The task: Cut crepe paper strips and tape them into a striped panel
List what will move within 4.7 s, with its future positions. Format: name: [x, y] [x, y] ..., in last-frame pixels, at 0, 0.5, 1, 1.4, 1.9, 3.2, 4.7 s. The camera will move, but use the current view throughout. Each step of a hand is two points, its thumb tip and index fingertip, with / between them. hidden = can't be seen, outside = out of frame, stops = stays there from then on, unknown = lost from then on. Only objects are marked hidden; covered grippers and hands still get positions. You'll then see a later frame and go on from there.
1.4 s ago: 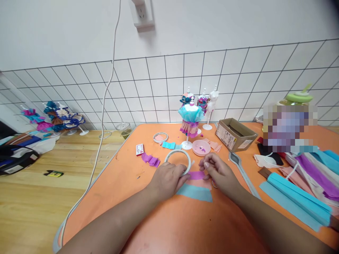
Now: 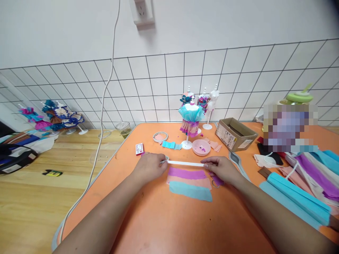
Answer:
white double-sided tape roll: [161, 161] [154, 153] stops
white tape strip with backing: [186, 164] [208, 167] [197, 166] [191, 175] [188, 168] stops
left hand: [164, 161]/[160, 168] [156, 150]/[155, 158] [162, 153]/[162, 149] [180, 167]/[186, 173] [173, 168]/[171, 169] [172, 169]/[172, 171] [175, 166]/[170, 169]
right hand: [204, 166]/[203, 164] [211, 165]/[205, 166] [206, 164]/[207, 168] [202, 174]/[204, 176] [205, 168]/[207, 173] [207, 173]/[201, 173] [205, 171]/[201, 172]

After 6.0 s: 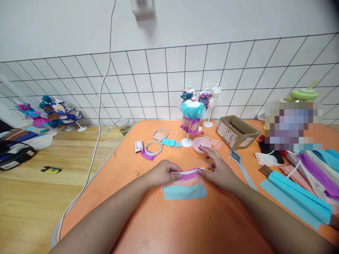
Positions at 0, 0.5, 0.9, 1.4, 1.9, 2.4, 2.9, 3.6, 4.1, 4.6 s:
white tape strip with backing: [188, 171] [188, 166] [189, 161] [189, 160] [195, 165] stops
purple, peach and blue striped panel: [184, 185] [191, 178] [192, 174] [192, 172] [196, 180] [198, 177] [197, 175] [199, 170] [199, 174] [199, 175]
left hand: [184, 177]/[184, 178] [179, 170]/[178, 171] [178, 165]/[176, 170] [181, 163]/[179, 168] [195, 175]/[197, 186] [194, 176]/[200, 188] [194, 175]/[197, 185] [192, 174]/[197, 185] [192, 175]/[195, 186] [193, 175]/[193, 181]
right hand: [199, 170]/[198, 152] [202, 164]/[204, 166] [205, 160]/[207, 163] [215, 150]/[216, 144] [195, 173]/[190, 173] [196, 174]/[192, 175] stops

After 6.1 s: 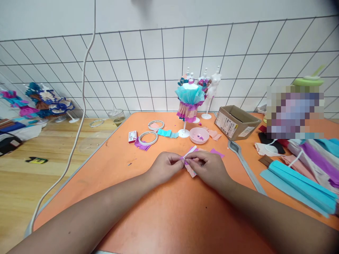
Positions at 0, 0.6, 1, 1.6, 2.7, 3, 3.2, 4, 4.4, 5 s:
white tape strip with backing: [190, 152] [190, 151] [190, 151] [190, 150] [196, 148] [195, 148] [195, 150] [196, 148] [192, 151] [196, 150]
purple, peach and blue striped panel: [193, 164] [193, 164] [193, 164] [195, 160] [196, 170] stops
left hand: [187, 162]/[189, 170] [187, 161]/[193, 167] [187, 162]/[188, 170] [186, 164]/[185, 175] [186, 166]/[185, 175] [186, 165]/[184, 174] [188, 165]/[186, 173] [185, 165]/[184, 174] [186, 165]/[185, 173] [184, 167]/[181, 176]
right hand: [189, 161]/[185, 161] [190, 161]/[184, 160] [191, 160]/[186, 157] [191, 164]/[190, 165] [189, 165]/[188, 166] [188, 164]/[187, 166] [187, 163]/[188, 166] [190, 163]/[188, 164] [189, 163]/[186, 162] [191, 167]/[189, 168]

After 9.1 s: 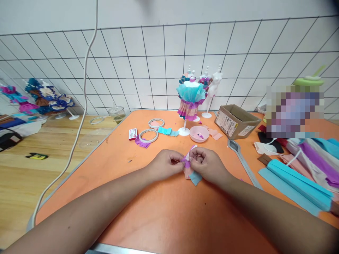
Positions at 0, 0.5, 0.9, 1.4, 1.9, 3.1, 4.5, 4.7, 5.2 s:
white tape strip with backing: [191, 151] [196, 148] [199, 142] [211, 139] [223, 146] stops
purple, peach and blue striped panel: [193, 169] [193, 166] [178, 164] [179, 163] [178, 169] [178, 167] [178, 171] stops
left hand: [185, 164]/[187, 171] [179, 161]/[179, 167] [163, 159]/[160, 164] [160, 161]/[156, 166] [158, 162]/[155, 167] [159, 161]/[160, 164] [182, 167]/[185, 163] stops
right hand: [192, 161]/[191, 161] [200, 145]/[203, 149] [212, 138]/[216, 141] [228, 134]/[231, 135] [201, 152]/[193, 151] [202, 150]/[195, 144] [191, 153]/[187, 153] [192, 152]/[190, 154] [193, 152]/[191, 154]

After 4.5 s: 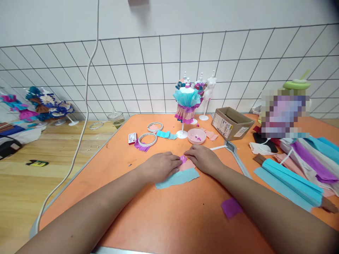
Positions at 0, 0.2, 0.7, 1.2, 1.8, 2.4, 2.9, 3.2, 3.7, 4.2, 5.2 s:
purple, peach and blue striped panel: [177, 173] [177, 173] [179, 174] [180, 175] [178, 174] [173, 174] [174, 175] [173, 176] [172, 178] stops
left hand: [181, 169]/[184, 165] [180, 169]/[183, 165] [182, 170]/[185, 163] [180, 171]/[186, 162] [180, 158]/[180, 148] [182, 157]/[179, 160] [181, 156]/[181, 159] [182, 159]/[183, 160] [181, 156]/[179, 161] [177, 156]/[178, 161] [177, 155]/[178, 157]
right hand: [189, 155]/[186, 155] [190, 154]/[188, 156] [191, 155]/[190, 156] [191, 152]/[184, 150] [187, 154]/[186, 157] [187, 146]/[182, 145] [183, 154]/[183, 153] [182, 155]/[183, 156] [182, 155]/[183, 156] [190, 146]/[185, 141] [183, 159]/[176, 156]

